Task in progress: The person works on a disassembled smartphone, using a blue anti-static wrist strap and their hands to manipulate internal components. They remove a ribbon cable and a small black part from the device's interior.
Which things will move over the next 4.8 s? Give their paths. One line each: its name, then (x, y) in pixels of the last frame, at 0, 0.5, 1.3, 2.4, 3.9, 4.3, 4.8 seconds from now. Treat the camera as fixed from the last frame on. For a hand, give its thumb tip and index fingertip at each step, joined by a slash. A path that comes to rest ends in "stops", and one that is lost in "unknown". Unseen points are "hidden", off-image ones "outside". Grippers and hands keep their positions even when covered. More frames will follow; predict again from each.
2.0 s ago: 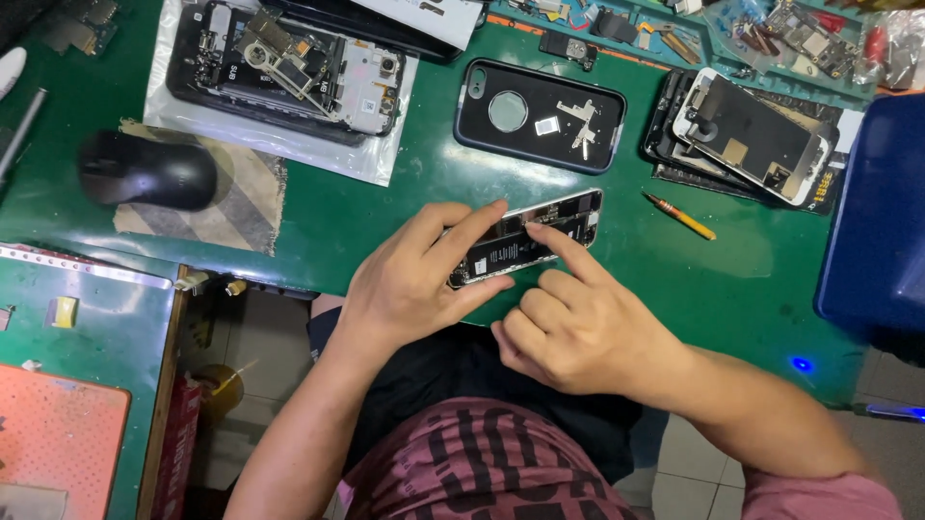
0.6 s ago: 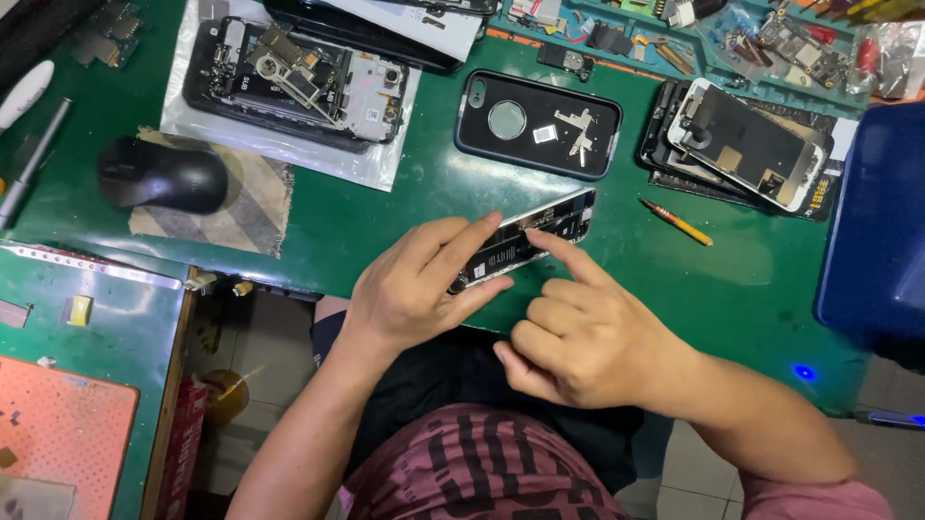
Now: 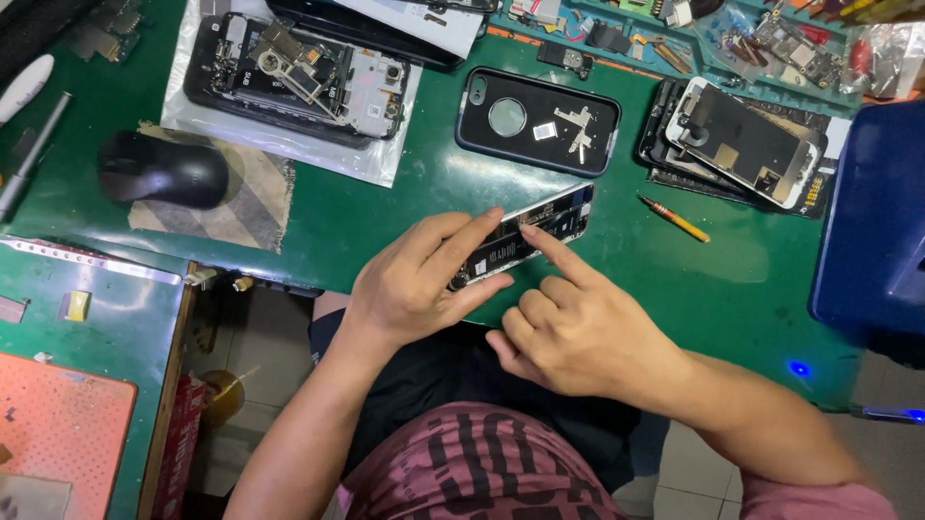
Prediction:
opened smartphone body with black battery: (520, 238) (513, 239) (489, 229) (556, 201) (561, 224) (533, 254) (473, 209)
narrow phone logic board: (535, 218) (526, 219) (505, 204) (553, 178) (559, 200) (537, 230) (493, 189)
left hand: (511, 272)/(493, 213) (502, 276)/(489, 213) (476, 273)/(468, 194) (523, 241)/(525, 196) (526, 252)/(532, 210) (494, 252)/(473, 188) (485, 219)/(437, 147)
right hand: (488, 326)/(544, 333) (497, 317)/(546, 307) (540, 208)/(523, 174) (555, 361)/(592, 354) (640, 327)/(619, 322) (627, 198)/(622, 141) (565, 227)/(554, 191)

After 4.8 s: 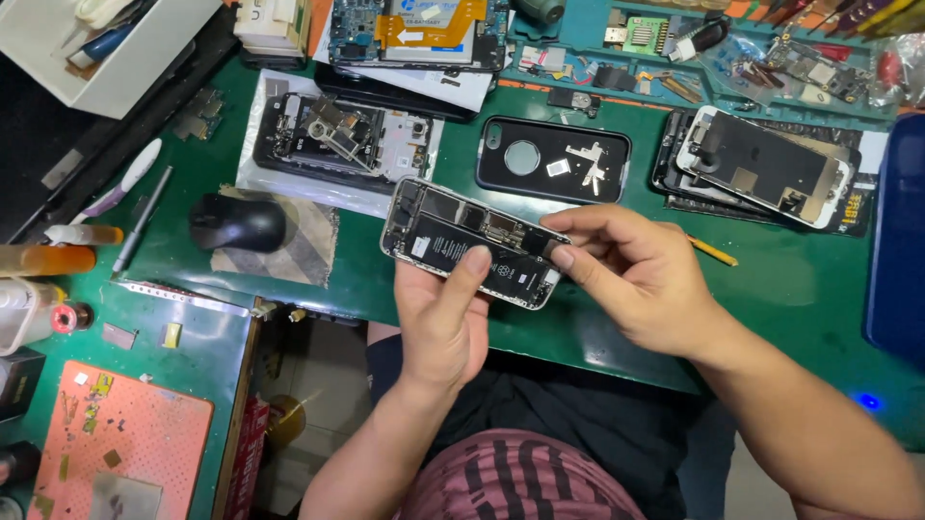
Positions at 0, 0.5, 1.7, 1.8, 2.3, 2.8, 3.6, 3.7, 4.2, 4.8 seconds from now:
left hand: (481, 252)/(443, 192) (507, 243)/(439, 196) (481, 234)/(461, 203) (482, 235)/(460, 202) (413, 228)/(438, 210) (397, 240)/(434, 222) (490, 255)/(452, 200) (492, 252)/(457, 202) (508, 251)/(497, 223) (506, 254)/(501, 234)
right hand: (559, 256)/(548, 224) (548, 262)/(539, 228) (558, 264)/(553, 229) (557, 265)/(552, 230) (553, 269)/(547, 234) (564, 268)/(555, 231) (563, 254)/(555, 216) (602, 253)/(586, 202) (647, 292)/(597, 224) (674, 256)/(618, 194)

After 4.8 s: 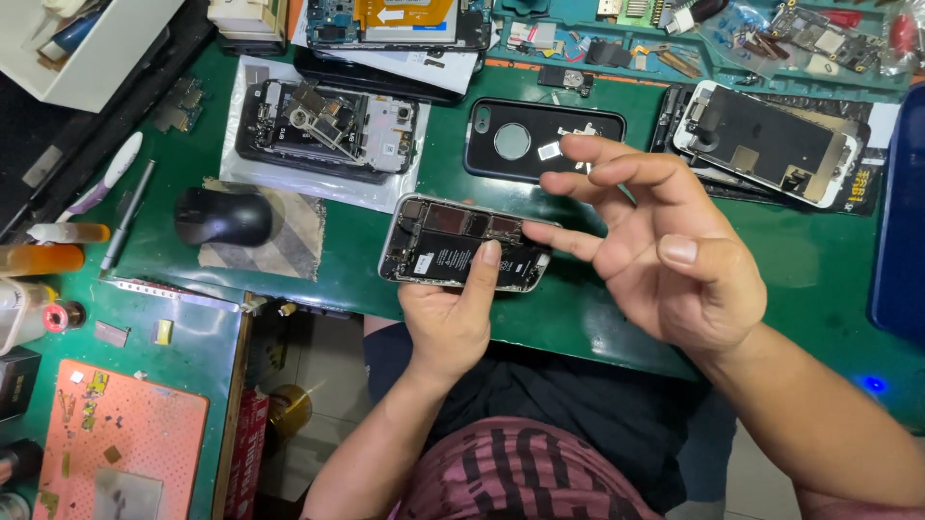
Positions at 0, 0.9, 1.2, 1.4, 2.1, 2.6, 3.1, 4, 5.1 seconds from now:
opened smartphone body with black battery: (467, 244) (488, 262) (491, 270) (496, 276) (471, 243) (464, 239) (462, 241) (465, 247) (542, 233)
narrow phone logic board: (484, 225) (514, 246) (523, 255) (528, 260) (493, 226) (483, 220) (483, 224) (493, 233) (588, 150)
left hand: (494, 247)/(489, 227) (506, 272)/(510, 273) (511, 279)/(507, 306) (516, 289)/(495, 327) (486, 250)/(477, 227) (501, 241)/(488, 217) (500, 247)/(466, 203) (496, 253)/(495, 231) (522, 278)/(524, 259)
right hand: (664, 250)/(605, 184) (538, 261)/(535, 229) (545, 259)/(538, 251) (546, 264)/(544, 259) (590, 240)/(574, 208) (648, 273)/(601, 215) (661, 256)/(612, 202) (536, 256)/(540, 228) (655, 174)/(633, 174)

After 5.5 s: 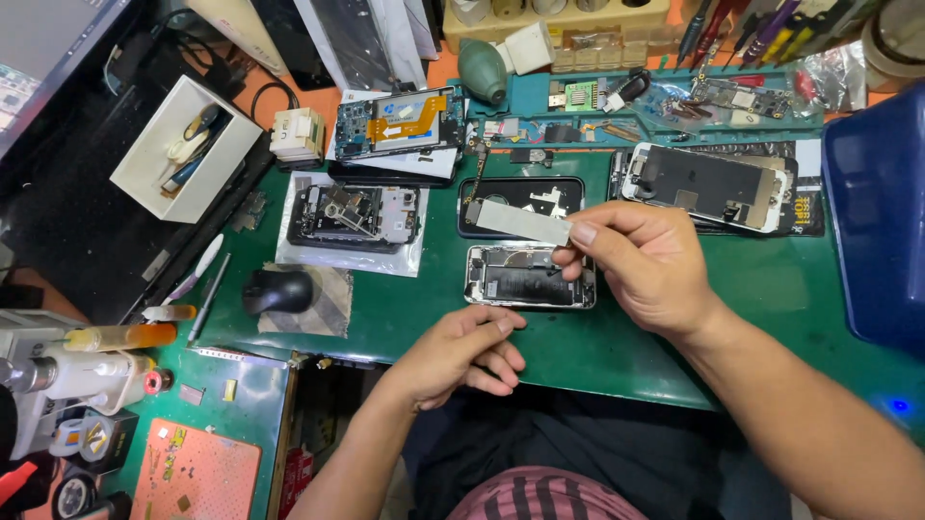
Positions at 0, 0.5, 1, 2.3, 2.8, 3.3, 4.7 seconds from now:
narrow phone logic board: (522, 221) (541, 204) (535, 193) (554, 225) (499, 178) (443, 160) (528, 198)
light grey adhesive strip: (526, 222) (548, 204) (541, 192) (576, 192) (588, 202) (495, 278) (498, 261)
left hand: (510, 322)/(525, 327) (546, 239)/(548, 181) (547, 223)/(547, 178) (549, 240)/(575, 204) (487, 186)/(517, 153) (425, 162)/(464, 120) (515, 202)/(554, 171)
right hand: (577, 231)/(560, 232) (599, 210)/(576, 216) (560, 210)/(576, 185) (621, 193)/(622, 195) (601, 215)/(612, 216) (514, 288)/(520, 283) (525, 251)/(550, 235)

